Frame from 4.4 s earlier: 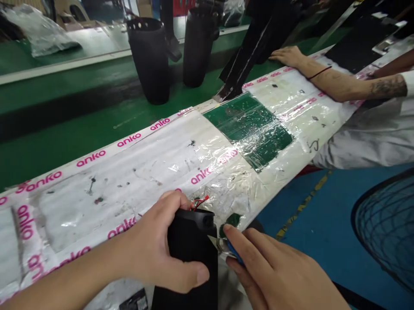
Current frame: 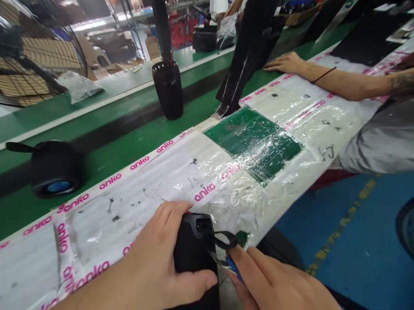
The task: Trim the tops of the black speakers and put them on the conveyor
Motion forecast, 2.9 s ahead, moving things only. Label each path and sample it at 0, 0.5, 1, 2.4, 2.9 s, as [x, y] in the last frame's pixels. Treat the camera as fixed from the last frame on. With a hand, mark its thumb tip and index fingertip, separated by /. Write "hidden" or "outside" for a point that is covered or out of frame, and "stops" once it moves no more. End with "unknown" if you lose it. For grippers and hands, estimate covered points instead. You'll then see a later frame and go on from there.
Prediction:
blue utility knife: hidden hidden [221, 252] [222, 262] [207, 249]
black cylindrical speaker: [196, 258] [193, 254] [193, 253] [172, 269] [170, 261]
left hand: [206, 270]/[195, 208] [207, 271]/[196, 220] [199, 270]/[197, 227] [160, 261]/[188, 220] [162, 259]/[189, 220]

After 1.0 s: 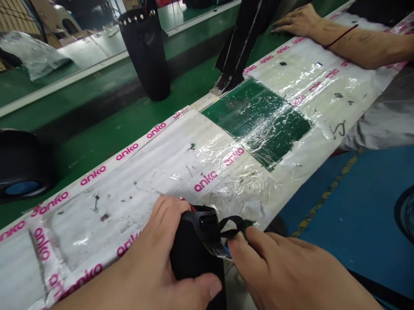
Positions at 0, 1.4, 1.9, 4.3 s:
blue utility knife: [228, 248] [231, 264] [212, 247] [243, 277]
black cylindrical speaker: [197, 257] [173, 282] [170, 273] [190, 290]
left hand: [205, 273]/[200, 226] [158, 271]/[189, 221] [160, 270]/[191, 221] [200, 290]/[180, 258]
right hand: [263, 262]/[227, 241] [238, 258]/[220, 247] [228, 244]/[207, 235] [249, 282]/[229, 253]

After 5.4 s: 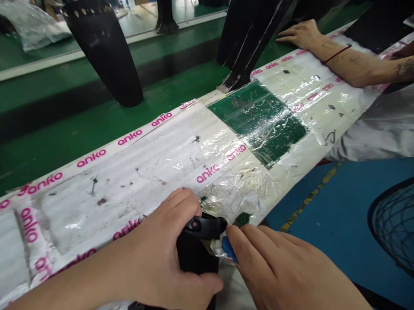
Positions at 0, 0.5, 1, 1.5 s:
blue utility knife: [228, 248] [228, 235] [243, 241] [258, 248]
black cylindrical speaker: [197, 258] [204, 266] [194, 272] [204, 271]
left hand: [197, 269]/[193, 237] [213, 262]/[197, 241] [208, 262]/[185, 234] [183, 283]/[195, 202]
right hand: [264, 265]/[225, 235] [260, 262]/[232, 252] unknown

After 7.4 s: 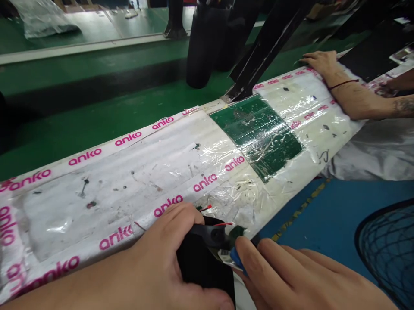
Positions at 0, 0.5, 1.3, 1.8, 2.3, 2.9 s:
blue utility knife: hidden [240, 247] [264, 291] [236, 272] [236, 270] [308, 259]
black cylindrical speaker: [204, 263] [208, 269] [182, 297] outside [190, 296] [246, 274]
left hand: [234, 309]/[198, 248] [234, 309]/[205, 248] outside/[184, 245] outside/[191, 242] outside/[190, 241] [223, 290]/[218, 216]

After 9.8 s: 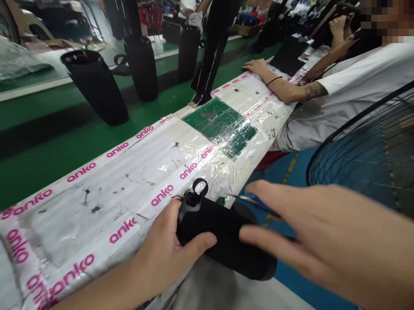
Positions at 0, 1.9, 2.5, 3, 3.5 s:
blue utility knife: [260, 203] [239, 207] [216, 200] [216, 203] [227, 186]
black cylindrical speaker: [223, 236] [195, 217] [192, 211] [195, 213] [199, 231]
left hand: [212, 228]/[193, 211] [205, 211]/[193, 190] [198, 210]/[195, 181] [199, 214]/[195, 185] [203, 215]/[197, 196]
right hand: [247, 236]/[264, 225] [230, 208]/[220, 200] [225, 196]/[210, 194] [226, 201]/[219, 203] [224, 188]/[224, 192]

